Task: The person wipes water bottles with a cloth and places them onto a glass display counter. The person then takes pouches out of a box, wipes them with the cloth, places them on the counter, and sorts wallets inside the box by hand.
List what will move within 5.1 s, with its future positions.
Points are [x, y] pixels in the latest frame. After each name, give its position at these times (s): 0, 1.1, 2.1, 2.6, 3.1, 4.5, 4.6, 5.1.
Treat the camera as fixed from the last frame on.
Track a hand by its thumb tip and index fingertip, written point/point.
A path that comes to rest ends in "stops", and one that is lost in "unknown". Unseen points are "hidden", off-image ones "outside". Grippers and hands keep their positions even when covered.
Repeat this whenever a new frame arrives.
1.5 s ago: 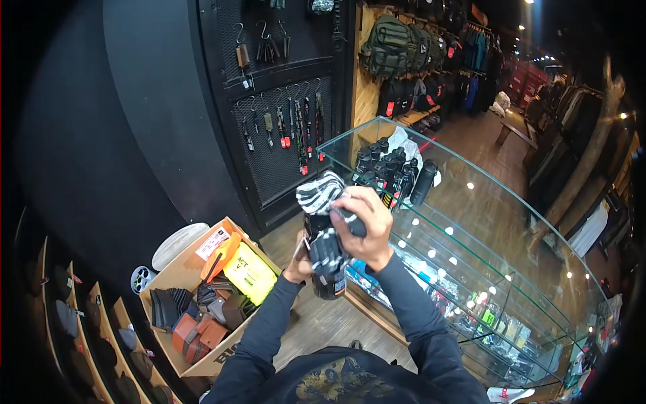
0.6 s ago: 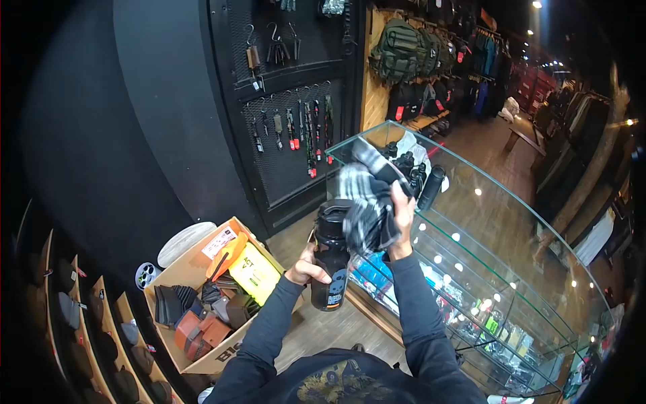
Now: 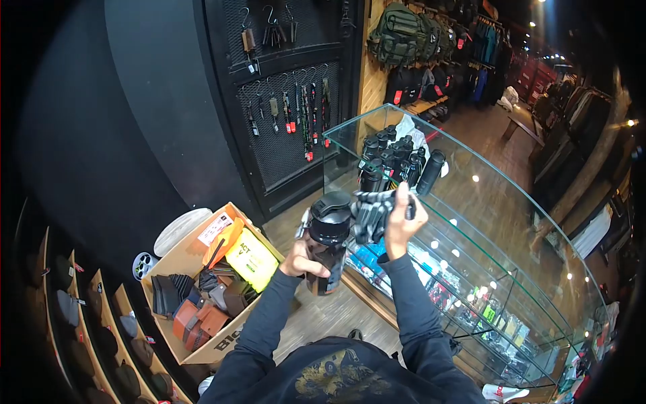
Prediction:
black water bottle: [326, 247] [305, 203] [313, 204] [322, 215] [324, 226] [325, 207] [325, 205] [326, 221]
black and white plaid cloth: [376, 214] [317, 260] [336, 246] [344, 247] [341, 258] [344, 221] [347, 218] [343, 254]
left hand: [321, 275]/[334, 229] [296, 206]/[302, 181] [289, 202]/[309, 180] [329, 210]/[325, 191] [312, 218]/[323, 183] [341, 201]/[331, 187] [341, 200]/[329, 187] [333, 204]/[328, 194]
right hand: [403, 185]/[394, 201] [336, 222]/[336, 195] [337, 258]/[331, 208] [346, 262]/[344, 213] [356, 266]/[328, 232] [333, 243]/[358, 202] [337, 241]/[360, 200] [352, 265]/[327, 225]

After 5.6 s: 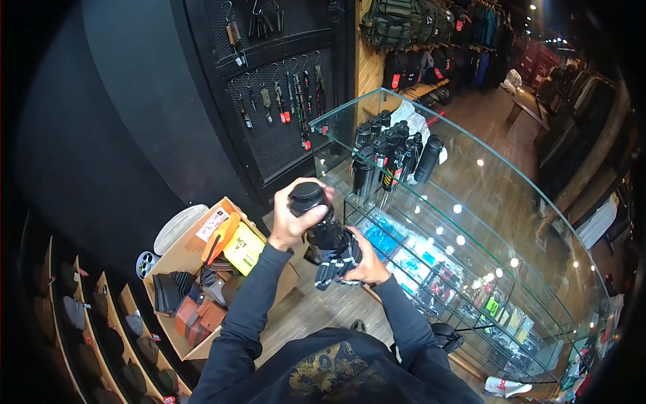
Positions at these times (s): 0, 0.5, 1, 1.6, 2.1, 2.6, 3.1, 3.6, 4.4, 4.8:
black water bottle: [321, 224] [363, 210] [352, 217] [332, 181] [328, 161] [342, 160] [346, 161] [350, 160] stops
black and white plaid cloth: [336, 263] [375, 238] [396, 237] [354, 211] [339, 209] [336, 206] [334, 201] [335, 201] [334, 209] [333, 211]
left hand: [326, 209]/[324, 188] [376, 224]/[365, 210] [363, 222]/[342, 209] [343, 195]/[322, 177] [343, 174]/[324, 160] [347, 177]/[338, 162] [346, 182]/[341, 171] [347, 182]/[344, 169] [350, 178]/[345, 165] [351, 178]/[345, 164]
right hand: [338, 279]/[337, 228] [363, 257]/[382, 218] [396, 243]/[400, 229] [352, 216]/[354, 200] [334, 211]/[345, 193] [332, 205]/[349, 186] [330, 203]/[350, 185] stops

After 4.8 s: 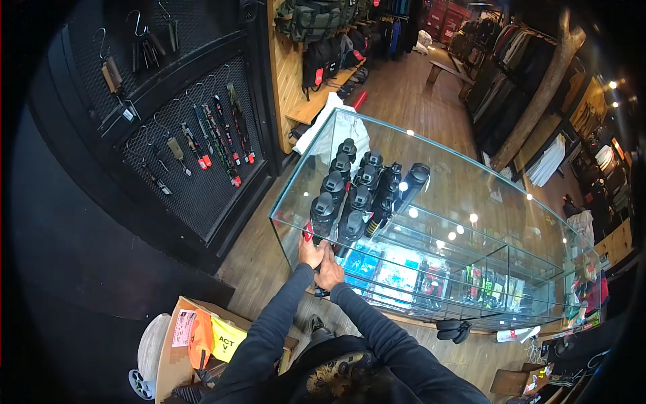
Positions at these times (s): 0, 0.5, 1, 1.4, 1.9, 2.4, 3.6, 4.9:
black water bottle: [321, 216] [323, 216] [322, 216] [323, 229] stops
black and white plaid cloth: [320, 285] [320, 285] [322, 274] [338, 283] [304, 356] [268, 387] [245, 394] [234, 397]
left hand: [326, 239]/[311, 223] [327, 238]/[310, 222] [322, 246]/[300, 228] [320, 278]/[299, 266] [288, 381]/[267, 381] outside outside outside
right hand: [313, 271]/[329, 242] [313, 271]/[330, 243] [321, 283]/[331, 252] [342, 293]/[344, 270] [314, 356]/[299, 345] [278, 385]/[260, 381] [245, 393]/[240, 389] [236, 399]/[230, 392]

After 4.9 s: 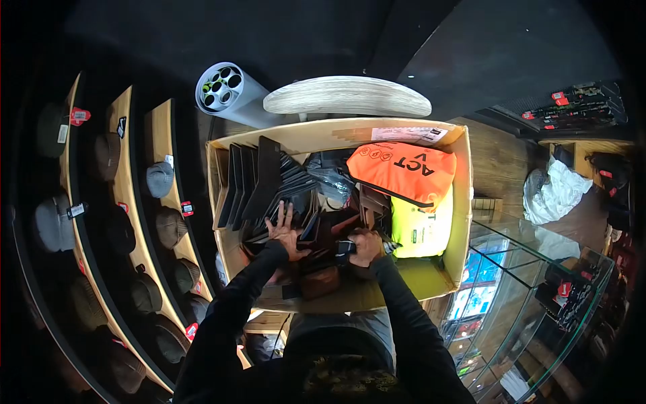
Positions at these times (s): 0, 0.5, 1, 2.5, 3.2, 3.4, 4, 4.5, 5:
black and white plaid cloth: [346, 249] [389, 249] [441, 254] outside outside outside outside outside outside
orange pouch: [402, 172] [402, 172] [403, 169] [436, 395] [420, 400] [422, 400] outside outside [529, 391]
left hand: [309, 253]/[301, 232] [351, 221]/[351, 205] [401, 183]/[401, 187] [468, 398]/[479, 387] [455, 403]/[459, 384] outside/[452, 386] outside/[465, 399] outside outside/[543, 394]
right hand: [349, 255]/[348, 238] [390, 253]/[396, 240] [449, 257]/[451, 250] outside/[438, 400] outside/[430, 402] outside/[433, 403] outside outside outside

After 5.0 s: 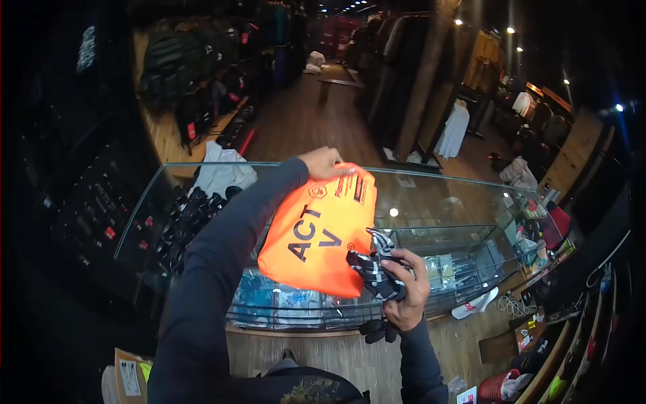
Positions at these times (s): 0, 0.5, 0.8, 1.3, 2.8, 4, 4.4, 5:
black and white plaid cloth: [378, 267] [331, 216] [332, 224] [330, 192] [291, 204] [348, 186] [306, 193] [337, 168]
orange pouch: [321, 230] [326, 218] [331, 219] [329, 228] stops
left hand: [353, 173]/[340, 174] [338, 266]/[294, 205] [343, 269]/[285, 226] [348, 265]/[284, 231] [342, 269]/[279, 237] [341, 272]/[278, 235] [341, 268]/[278, 234] [299, 249]/[259, 249]
right hand: [387, 288]/[386, 262] [338, 263]/[321, 235] [352, 260]/[338, 247] [319, 207]/[313, 195] [290, 211]/[291, 201] [355, 189]/[355, 175] [307, 203]/[304, 191] [341, 172]/[344, 162]

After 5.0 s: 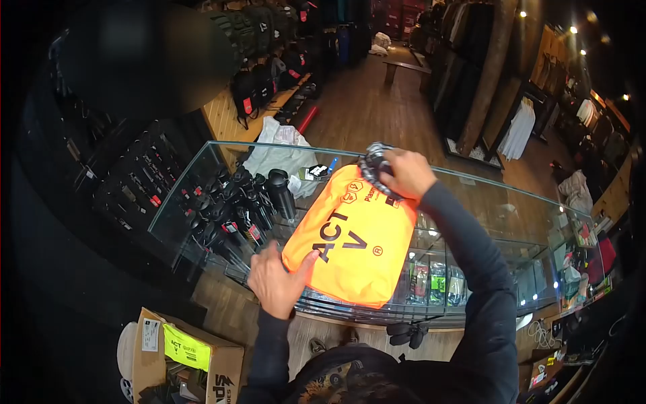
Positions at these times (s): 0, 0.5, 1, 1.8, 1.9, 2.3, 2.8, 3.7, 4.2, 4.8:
black and white plaid cloth: [378, 168] [425, 186] [507, 168] [434, 216] [437, 198] [421, 181] [380, 208] [443, 201] [436, 263] [488, 218]
orange pouch: [353, 237] [376, 202] [415, 246] [422, 244] [421, 243] [415, 250] [413, 243] [408, 244] [407, 242] [426, 249]
left hand: [318, 256]/[278, 248] [363, 197]/[357, 185] [450, 304]/[449, 305] [410, 275]/[386, 231] [416, 278]/[379, 224] [417, 282]/[365, 226] [417, 282]/[356, 230] [416, 285]/[350, 224] [402, 290]/[380, 231] [403, 294]/[437, 283]
right hand: [381, 173]/[388, 162] [415, 179]/[424, 180] [508, 158]/[512, 161] [426, 251]/[416, 229] [431, 224]/[422, 205] [418, 194]/[412, 181] [384, 226]/[376, 214] [438, 221]/[437, 207] [435, 299]/[421, 278] [481, 233]/[486, 220]

